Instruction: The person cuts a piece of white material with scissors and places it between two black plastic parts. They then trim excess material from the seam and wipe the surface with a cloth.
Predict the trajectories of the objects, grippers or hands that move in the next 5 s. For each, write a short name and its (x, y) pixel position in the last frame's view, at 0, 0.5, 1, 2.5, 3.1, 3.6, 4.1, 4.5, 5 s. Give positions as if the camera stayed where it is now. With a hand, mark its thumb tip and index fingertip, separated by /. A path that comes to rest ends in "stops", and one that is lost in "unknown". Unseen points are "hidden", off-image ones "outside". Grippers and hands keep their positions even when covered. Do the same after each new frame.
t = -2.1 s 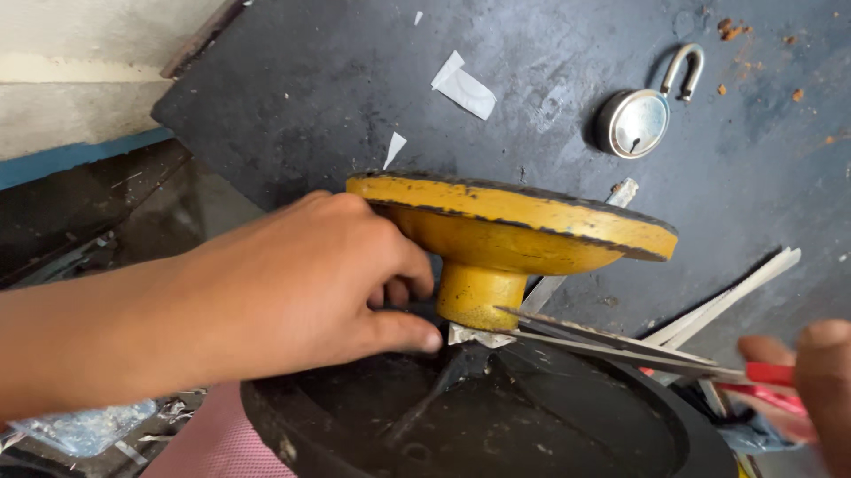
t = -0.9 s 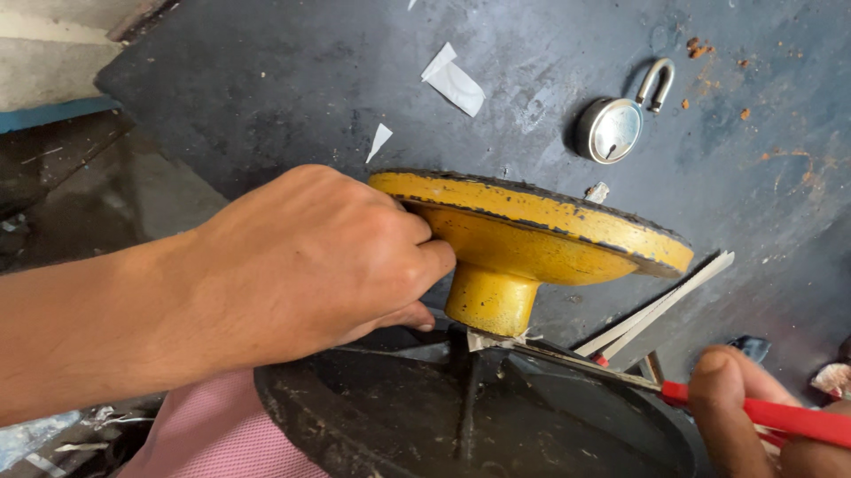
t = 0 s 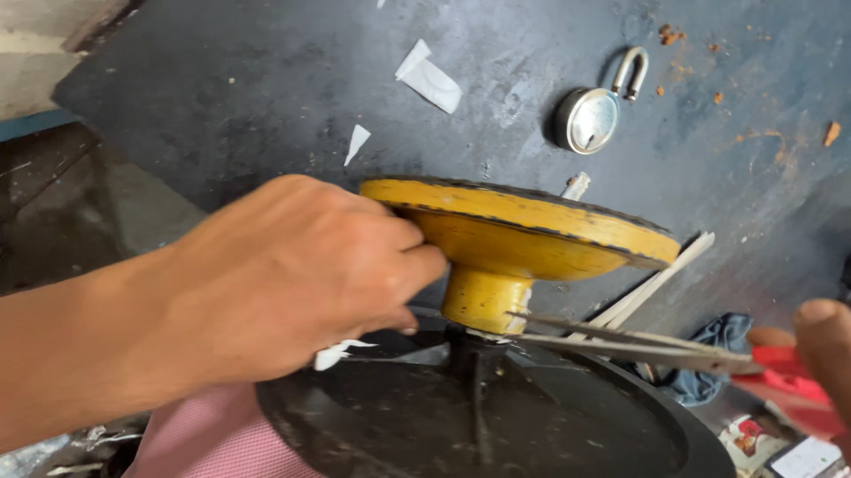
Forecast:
black turntable with yellow base: (485, 332) (467, 336) (449, 340) (455, 355) (448, 351) (453, 349) (454, 343) (453, 343) (446, 343)
red-handled scissors: (738, 365) (591, 347) (534, 330) (550, 343) (557, 342) (574, 361) (575, 353) (587, 353) (587, 338)
left hand: (396, 334)/(392, 285) outside/(436, 425) outside/(355, 409) outside/(387, 435) outside/(380, 429) outside/(392, 427) outside/(394, 424) outside/(425, 435) outside/(470, 466)
right hand: (701, 366)/(720, 337) (594, 332)/(622, 314) (542, 316)/(562, 302) (606, 332)/(579, 320) (629, 340)/(586, 324) (637, 335)/(630, 313) (625, 322)/(636, 293) (625, 320)/(651, 282) (634, 315)/(656, 278)

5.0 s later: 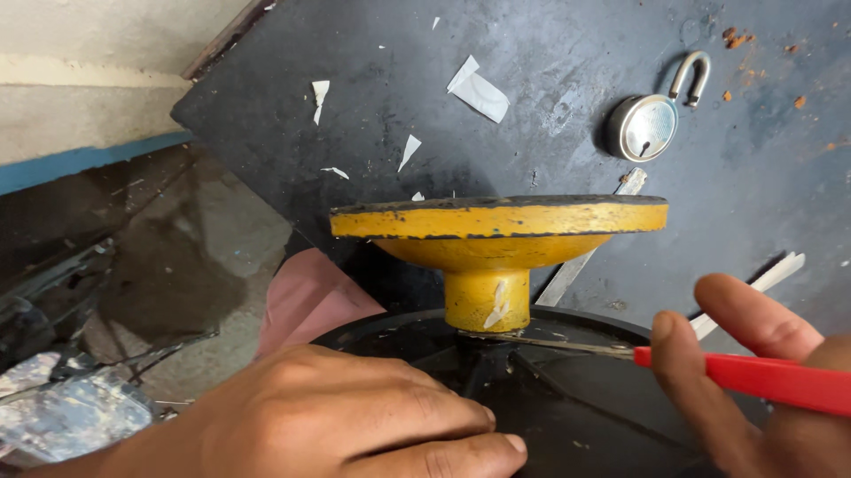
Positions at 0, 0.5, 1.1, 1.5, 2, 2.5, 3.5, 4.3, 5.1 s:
black turntable with yellow base: (488, 329) (471, 326) (397, 315) (426, 330) (432, 342) (420, 339) (495, 147) (668, 52) (604, 187)
red-handled scissors: (645, 356) (686, 345) (607, 332) (536, 350) (535, 363) (517, 346) (685, 333) (585, 287) (589, 320)
left hand: outside/(507, 448) outside/(455, 432) (181, 380)/(213, 338) (165, 404)/(233, 356) (186, 418)/(243, 364) (211, 464)/(250, 362) (327, 83)/(339, 36) outside unknown
right hand: (699, 333)/(725, 294) (728, 320)/(742, 271) (645, 336)/(653, 289) (559, 332)/(584, 305) (562, 349)/(586, 325) (565, 345)/(572, 319) (639, 344)/(669, 327) (567, 313)/(601, 303) (766, 259)/(706, 188)

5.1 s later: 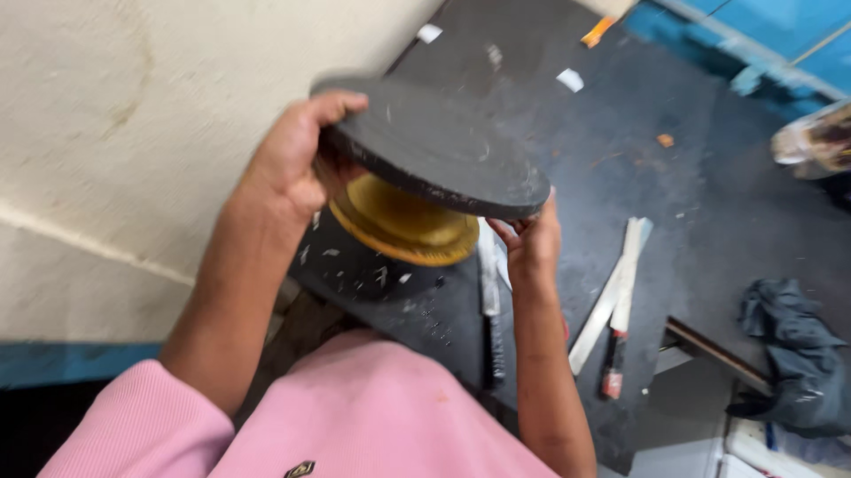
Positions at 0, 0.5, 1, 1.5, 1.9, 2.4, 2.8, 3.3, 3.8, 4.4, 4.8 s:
black turntable with yellow base: (423, 170) (259, 108) (336, 145) (363, 179) (365, 181) (356, 169) (364, 178) (363, 176) (340, 140) (361, 171) (355, 168)
left hand: (355, 98)/(361, 104) (165, 52)/(157, 44) (264, 126)/(276, 119) (307, 130)/(288, 152) (305, 129)/(290, 154) (336, 95)/(305, 73) (366, 59)/(360, 96) (355, 63)/(355, 102) (338, 56)/(317, 3) (363, 25)/outside (381, 75)/(369, 9)
right hand: (545, 192)/(512, 187) (250, 281)/(253, 254) (439, 127)/(425, 139) (444, 149)/(454, 182) (443, 150)/(454, 183) (406, 103)/(433, 105) (391, 57)/(400, 92) (377, 57)/(390, 92) (363, 32)/outside outside (362, 64)/(391, 46)

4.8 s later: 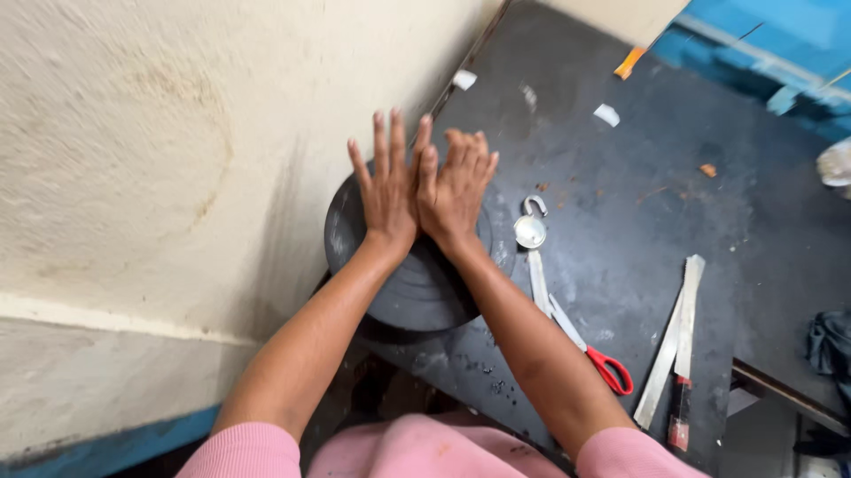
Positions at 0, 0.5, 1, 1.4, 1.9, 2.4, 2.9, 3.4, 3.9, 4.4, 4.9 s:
black turntable with yellow base: (419, 246) (420, 238) (415, 243) (420, 247) (422, 247) (420, 246) (421, 243) (420, 243) (417, 244) (410, 238) (610, 290)
left hand: (438, 146)/(431, 88) (321, 190)/(330, 194) (410, 302)/(407, 272) (409, 303)/(414, 276) (421, 293)/(421, 264) (421, 293)/(420, 262) (417, 291)/(416, 259) (350, 191)/(359, 196) (355, 191)/(355, 192) (342, 187)/(342, 197) (478, 288)/(494, 282)
right hand: (421, 139)/(447, 117) (521, 230)/(519, 226) (531, 337)/(507, 338) (490, 304)/(484, 291) (443, 273)/(458, 250) (450, 279)/(467, 256) (407, 324)/(421, 298) (419, 322)/(423, 308) (483, 255)/(510, 226) (495, 256)/(493, 242) (718, 402)/(748, 367)

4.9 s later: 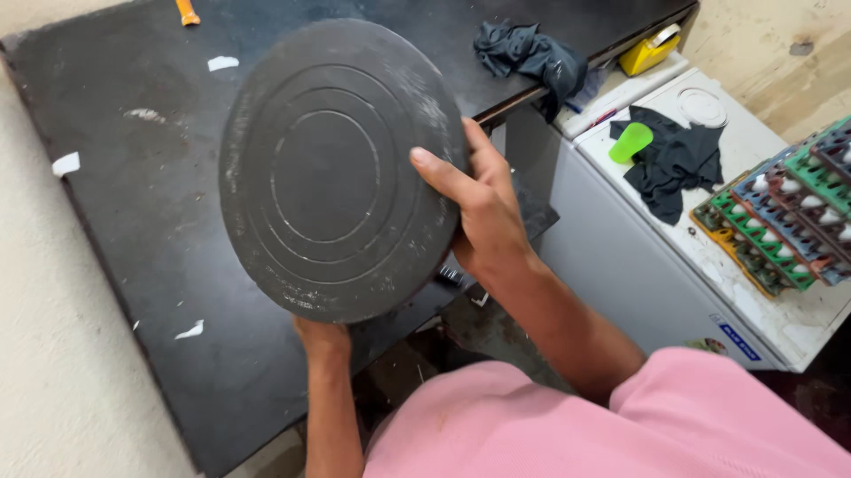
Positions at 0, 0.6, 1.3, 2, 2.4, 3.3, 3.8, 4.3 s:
black turntable with yellow base: (342, 170) (386, 239) (255, 334) (192, 370) (193, 313) (228, 289) stops
dark wiping cloth: (509, 49) (509, 49) (509, 49) (509, 49) (509, 49) (509, 49) (502, 47) (485, 159)
left hand: (291, 277)/(299, 257) (383, 245)/(372, 228) (253, 328)/(235, 301) (231, 360)/(224, 333) (181, 338)/(174, 318) (385, 259)/(349, 256) (554, 147)/(527, 133) (453, 131)/(470, 131)
right hand: (421, 159)/(419, 120) (517, 193)/(462, 180) (468, 193)/(451, 196) (389, 261)/(374, 250) (411, 243)/(400, 231) (534, 111)/(516, 102) (506, 46)/(506, 27) (544, 114)/(533, 124)

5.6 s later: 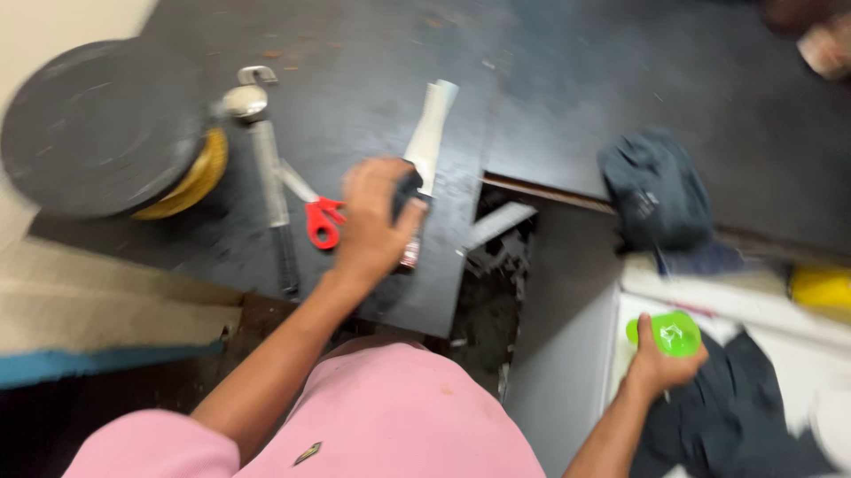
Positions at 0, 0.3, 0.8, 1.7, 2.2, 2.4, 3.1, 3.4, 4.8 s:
black turntable with yellow base: (113, 130) (113, 130) (113, 130) (113, 130) (115, 130) (102, 107) (123, 129) (145, 104) (127, 161)
dark wiping cloth: (406, 193) (382, 205) stops
green plastic cup: (668, 335) (524, 221) (352, 160) (310, 121) stops
left hand: (416, 209)/(404, 172) (462, 254)/(453, 182) (334, 176)/(326, 131) (267, 184)/(253, 154) (98, 198)/(55, 155) (65, 145)/(35, 104) (48, 121)/(35, 83) (73, 110)/(60, 75) (17, 165)/(55, 160)
right hand: (641, 301)/(690, 318) (498, 228)/(534, 203) (393, 120)/(383, 126) outside outside outside outside outside (372, 151)/(394, 141)

